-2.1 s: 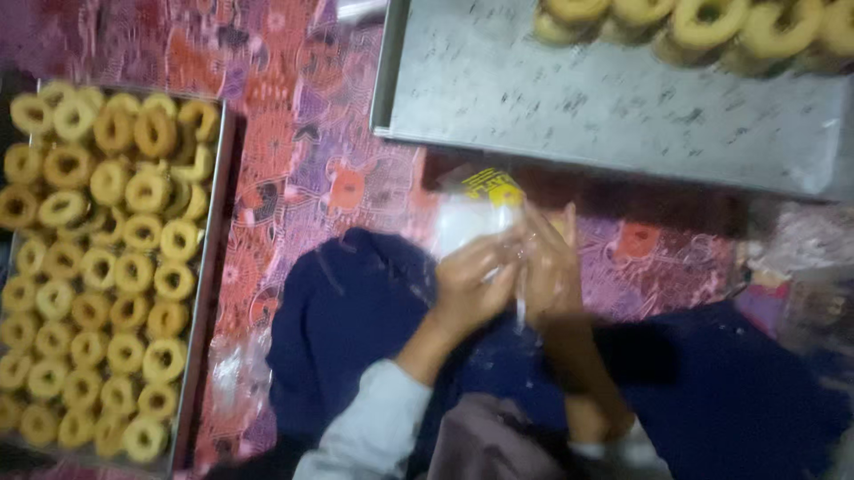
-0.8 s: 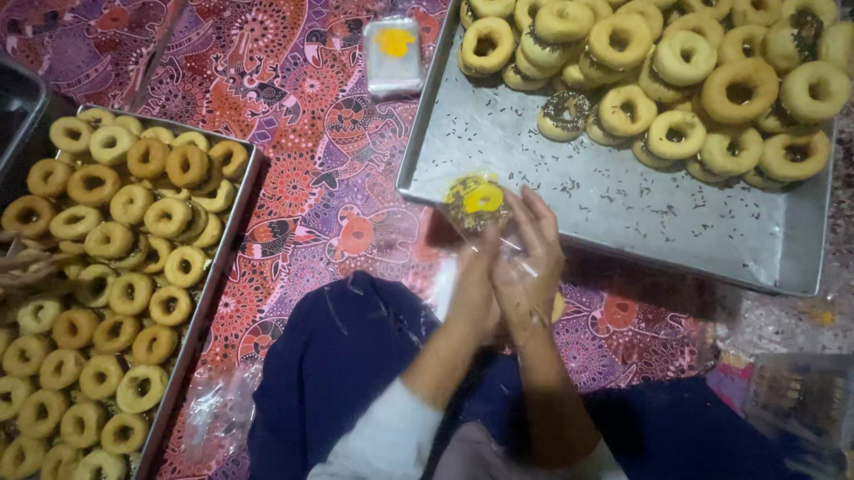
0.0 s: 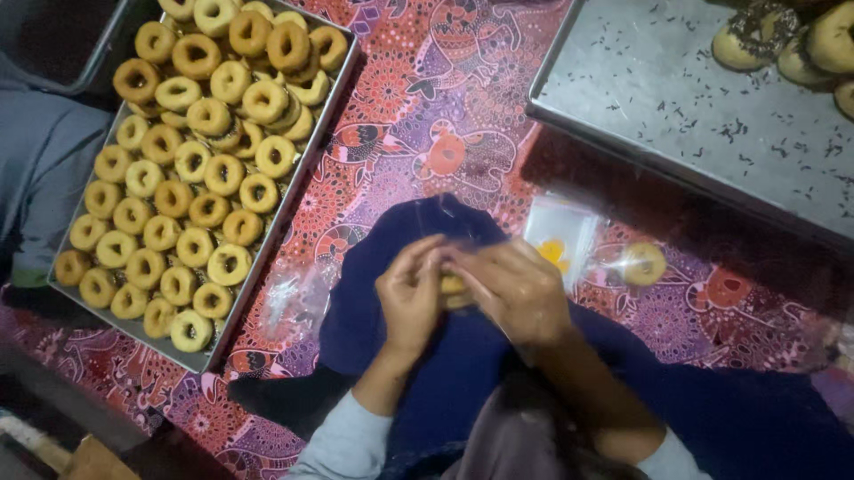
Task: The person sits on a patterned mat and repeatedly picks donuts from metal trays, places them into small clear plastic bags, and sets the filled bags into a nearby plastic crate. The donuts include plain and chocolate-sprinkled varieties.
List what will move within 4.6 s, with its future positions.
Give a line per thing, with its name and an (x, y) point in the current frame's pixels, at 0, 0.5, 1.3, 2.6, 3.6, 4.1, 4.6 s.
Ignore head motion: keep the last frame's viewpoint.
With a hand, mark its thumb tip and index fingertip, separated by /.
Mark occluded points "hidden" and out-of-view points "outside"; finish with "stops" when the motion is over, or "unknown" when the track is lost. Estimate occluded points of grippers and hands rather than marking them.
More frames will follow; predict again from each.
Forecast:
clear plastic bag with yellow label: (454, 277) (455, 278) (472, 282) (723, 296) hidden hidden hidden
chocolate-sprinkled donut: (454, 287) (456, 285) (474, 290) (732, 297) hidden hidden hidden
donut in a clear bag: (642, 264) (642, 264) (642, 264) (719, 324) hidden hidden hidden
clear plastic bag with yellow label: hidden hidden hidden hidden (742, 314) (760, 277) (762, 211)
left hand: (438, 257)/(442, 240) (436, 263)/(442, 251) (442, 264)/(447, 268) (692, 334)/(732, 312) (741, 333)/(775, 313) (753, 264)/(759, 248) (727, 236)/(744, 207)
right hand: (465, 278)/(458, 258) (495, 258)/(499, 232) (500, 252)/(485, 258) (775, 326)/(729, 305) (762, 325)/(775, 299) (785, 282)/(791, 260) (723, 236)/(722, 200)

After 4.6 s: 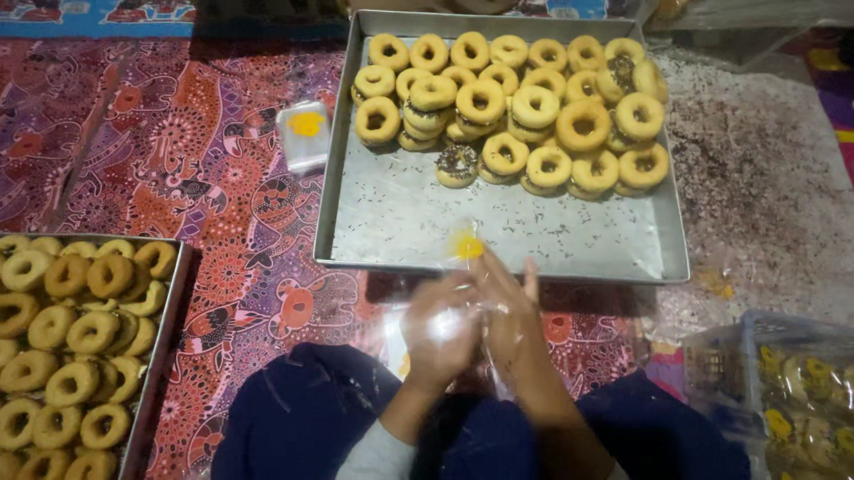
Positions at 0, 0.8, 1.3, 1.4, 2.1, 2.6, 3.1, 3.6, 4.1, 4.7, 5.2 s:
clear plastic bag with yellow label: (480, 277) (342, 242) (364, 249) (369, 262) (342, 363) (294, 448) (280, 447) (318, 426) (433, 351) (495, 352) (495, 352)
chocolate-sprinkled donut: (456, 164) (432, 247) (380, 266) (386, 271) (360, 356) (304, 460) (292, 452) (323, 430) (434, 350) (495, 352) (495, 352)
left hand: (463, 303)/(459, 282) (323, 228)/(322, 225) (391, 275)/(402, 249) (399, 301)/(388, 268) (350, 385)/(343, 372) (271, 433)/(278, 428) (262, 433)/(271, 414) (278, 424)/(288, 421) (399, 360)/(393, 357) (418, 329)/(408, 305) (429, 375)/(430, 369)
right hand: (476, 299)/(461, 276) (417, 252)/(428, 216) (380, 300)/(388, 259) (385, 300)/(392, 259) (369, 367)/(360, 335) (295, 454)/(293, 447) (325, 385)/(322, 353) (340, 387)/(335, 388) (441, 345)/(441, 330) (429, 322)/(429, 310) (437, 346)/(442, 315)

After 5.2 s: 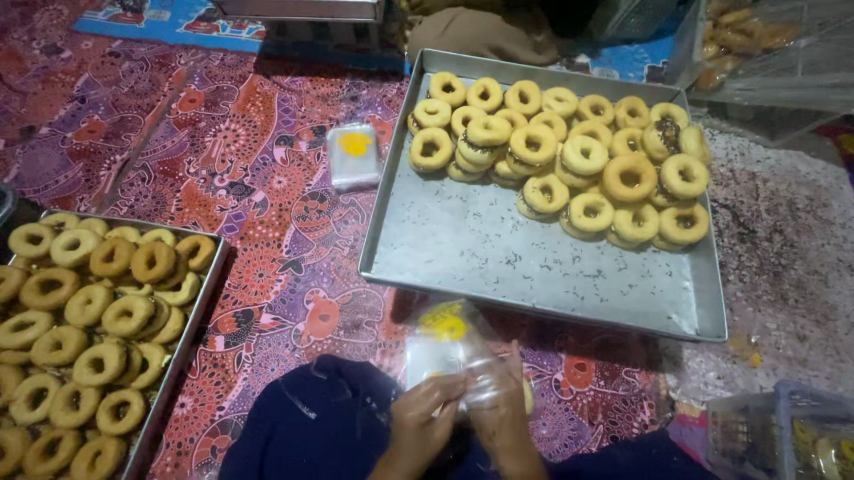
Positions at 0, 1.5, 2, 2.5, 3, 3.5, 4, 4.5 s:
clear plastic bag with yellow label: (528, 396) (528, 396) (528, 396) (528, 396) (528, 396) (528, 396) (558, 399) (590, 402)
chocolate-sprinkled donut: (528, 396) (528, 396) (528, 396) (528, 396) (528, 396) (528, 396) (558, 399) (590, 402)
clear plastic bag with yellow label: (460, 347) (470, 269) (399, 384) (336, 447) (345, 416) (352, 423) (510, 392) (582, 386)
chocolate-sprinkled donut: (583, 153) (478, 273) (408, 356) (317, 464) (331, 418) (352, 420) (510, 389) (599, 385)
left hand: (455, 403)/(457, 397) (419, 245)/(450, 224) (376, 387)/(380, 376) (323, 417)/(329, 404) (331, 419)/(319, 406) (323, 426)/(325, 430) (464, 395)/(460, 390) (572, 416)/(570, 404)
right hand: (466, 374)/(473, 344) (473, 295)/(497, 251) (404, 384)/(399, 367) (331, 430)/(319, 408) (365, 425)/(358, 402) (376, 407)/(381, 414) (501, 387)/(510, 371) (617, 397)/(606, 386)

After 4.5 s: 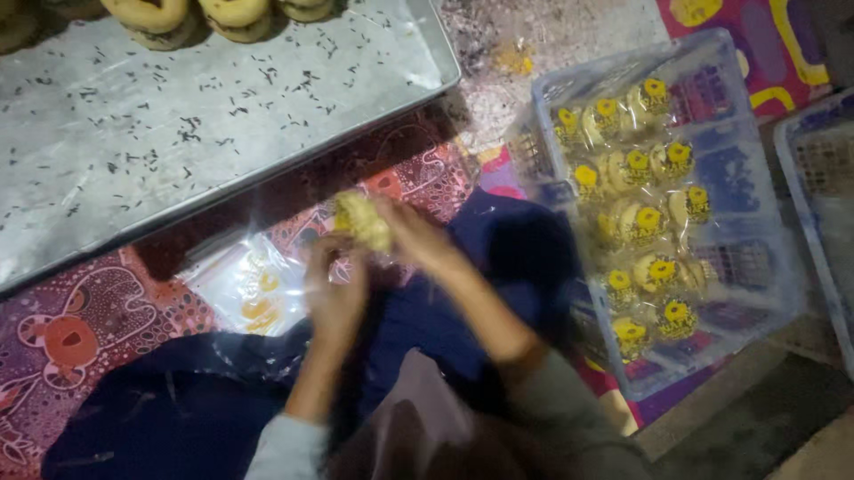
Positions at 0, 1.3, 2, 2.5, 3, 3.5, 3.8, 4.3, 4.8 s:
clear plastic bag with yellow label: (367, 232) (680, 228) hidden hidden hidden hidden hidden hidden hidden
chocolate-sprinkled donut: (367, 232) (680, 228) hidden hidden hidden hidden hidden hidden hidden
clear plastic bag with yellow label: (356, 216) (671, 218) hidden hidden hidden hidden hidden hidden hidden
chocolate-sprinkled donut: (356, 216) (671, 218) hidden hidden hidden hidden hidden hidden hidden
clear plastic bag with yellow label: hidden (272, 286) (426, 257) (304, 226) (268, 221) (188, 117) (12, 127) (32, 165) outside
chocolate-sprinkled donut: outside outside outside outside outside outside outside (108, 172) (49, 404)
left hand: (361, 256)/(351, 248) (274, 297)/(269, 291) (411, 266)/(415, 257) (353, 258)/(303, 229) (247, 206)/(245, 195) (173, 178)/(116, 159) outside outside (94, 438)/(20, 424)
right hand: (388, 207)/(382, 194) (651, 219)/(689, 206) (539, 227)/(552, 209) (341, 210)/(339, 192) (281, 196)/(268, 183) (207, 169)/(166, 130) outside (102, 217)/(68, 131) (76, 407)/(17, 367)

